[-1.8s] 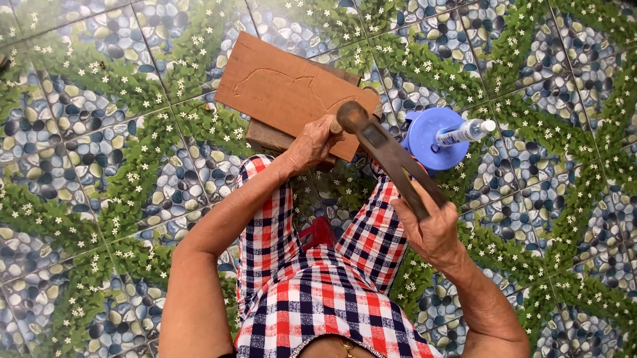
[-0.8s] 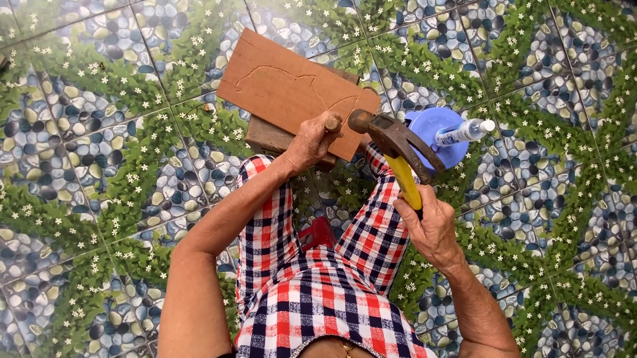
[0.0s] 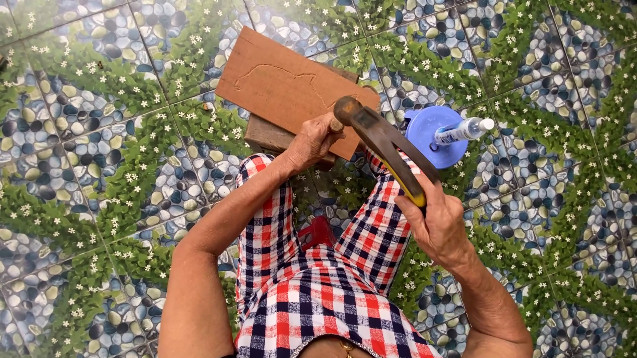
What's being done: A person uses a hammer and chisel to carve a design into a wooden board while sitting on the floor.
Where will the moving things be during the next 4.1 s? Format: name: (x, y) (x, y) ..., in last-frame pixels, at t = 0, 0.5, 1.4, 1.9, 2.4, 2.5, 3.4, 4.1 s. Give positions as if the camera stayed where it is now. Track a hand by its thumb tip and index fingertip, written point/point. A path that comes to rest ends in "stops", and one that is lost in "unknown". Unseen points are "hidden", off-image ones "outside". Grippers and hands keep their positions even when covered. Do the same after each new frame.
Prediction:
claw hammer with yellow handle: (398, 167) (400, 163) (401, 168) (413, 159) (417, 162) (427, 162) (410, 165) (423, 153)
right hand: (402, 200)/(409, 185) (399, 197)/(403, 188) (404, 195)/(401, 192) (410, 184)/(419, 173) (418, 189)/(423, 180) (415, 189)/(421, 182) (415, 191)/(422, 184) (425, 179)/(435, 165)

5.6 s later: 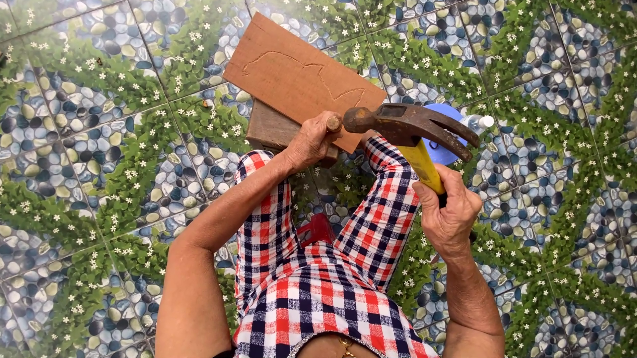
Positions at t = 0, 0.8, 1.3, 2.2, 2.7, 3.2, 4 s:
right hand: (419, 181)/(430, 171) (415, 174)/(421, 161) (426, 179)/(440, 166) (427, 184)/(441, 169) (414, 176)/(424, 165) (430, 180)/(442, 169) (418, 182)/(431, 169)

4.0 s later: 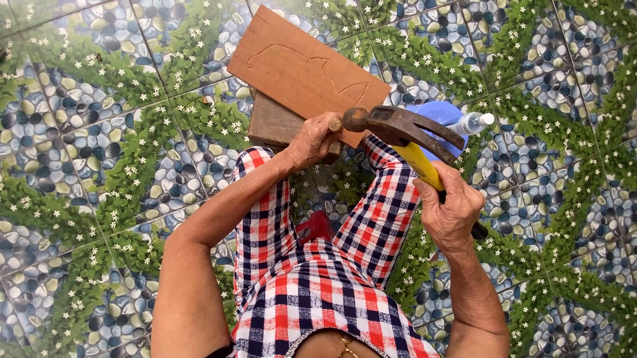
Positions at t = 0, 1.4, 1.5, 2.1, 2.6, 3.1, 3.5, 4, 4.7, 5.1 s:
claw hammer with yellow handle: (416, 159) (433, 163) (425, 161) (400, 112) (377, 113) (386, 112) (423, 141) (425, 146) stops
wood-handled chisel: (334, 125) (308, 102) (267, 79) (242, 47) (196, 85) (168, 82) (292, 120) (304, 122) (306, 127) (309, 127)
carved reddish wooden board: (308, 77) (308, 77) (308, 77) (313, 76) (289, 98) (281, 115) stops
left hand: (345, 133)/(343, 127) (322, 101)/(321, 98) (275, 75)/(279, 79) (252, 53)/(243, 58) (211, 89)/(206, 92) (202, 82)/(190, 89) (309, 122)/(304, 114) (318, 123)/(313, 115) (320, 129)/(315, 121) (324, 130)/(320, 125)
right hand: (416, 178)/(430, 165) (416, 185)/(417, 183) (405, 180)/(407, 181) (376, 127)/(386, 118) (355, 131)/(365, 124) (362, 130)/(372, 120) (415, 153)/(409, 159) (415, 158)/(410, 164) stops

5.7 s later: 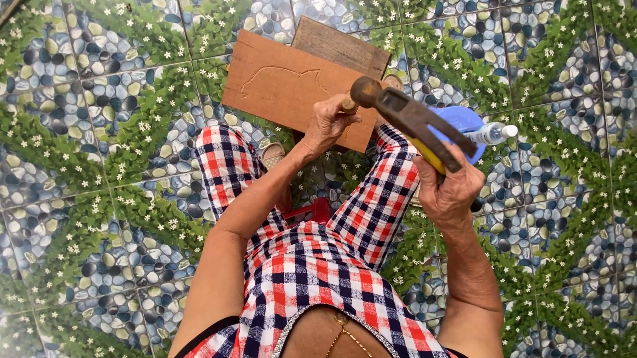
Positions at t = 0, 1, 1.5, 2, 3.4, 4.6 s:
claw hammer with yellow handle: (426, 149) (447, 144) (426, 155) (414, 154) (432, 149) (433, 156)
wood-handled chisel: (347, 105) (328, 107) (332, 113) (336, 113) (338, 120) (343, 116)
left hand: (364, 114)/(357, 106) (342, 109)/(337, 105) (346, 114)/(341, 111) (351, 115)/(345, 114) (353, 122)/(347, 125) (359, 118)/(353, 121)
right hand: (418, 159)/(433, 149) (431, 161)/(431, 160) (417, 170)/(421, 170) (411, 170)/(416, 168) (426, 167)/(431, 164) (430, 178)/(435, 169)

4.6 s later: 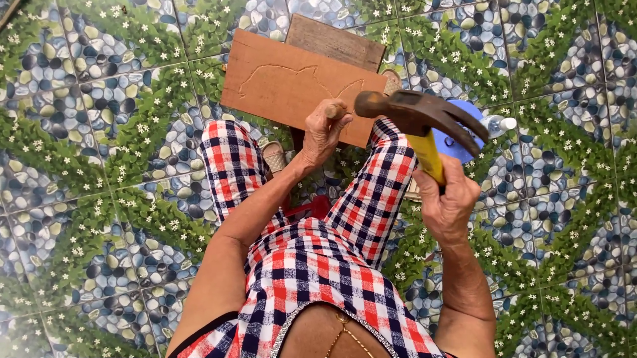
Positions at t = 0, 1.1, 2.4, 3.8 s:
claw hammer with yellow handle: (426, 151) (414, 157) (412, 155) (431, 155)
wood-handled chisel: (335, 112) (338, 119) (331, 122) (303, 122)
left hand: (351, 114)/(345, 117) (358, 119)/(345, 125) (350, 122)/(342, 126) (297, 120)/(301, 116)
right hand: (422, 173)/(428, 164) (409, 171)/(421, 160) (409, 173)/(417, 164) (419, 171)/(414, 170)

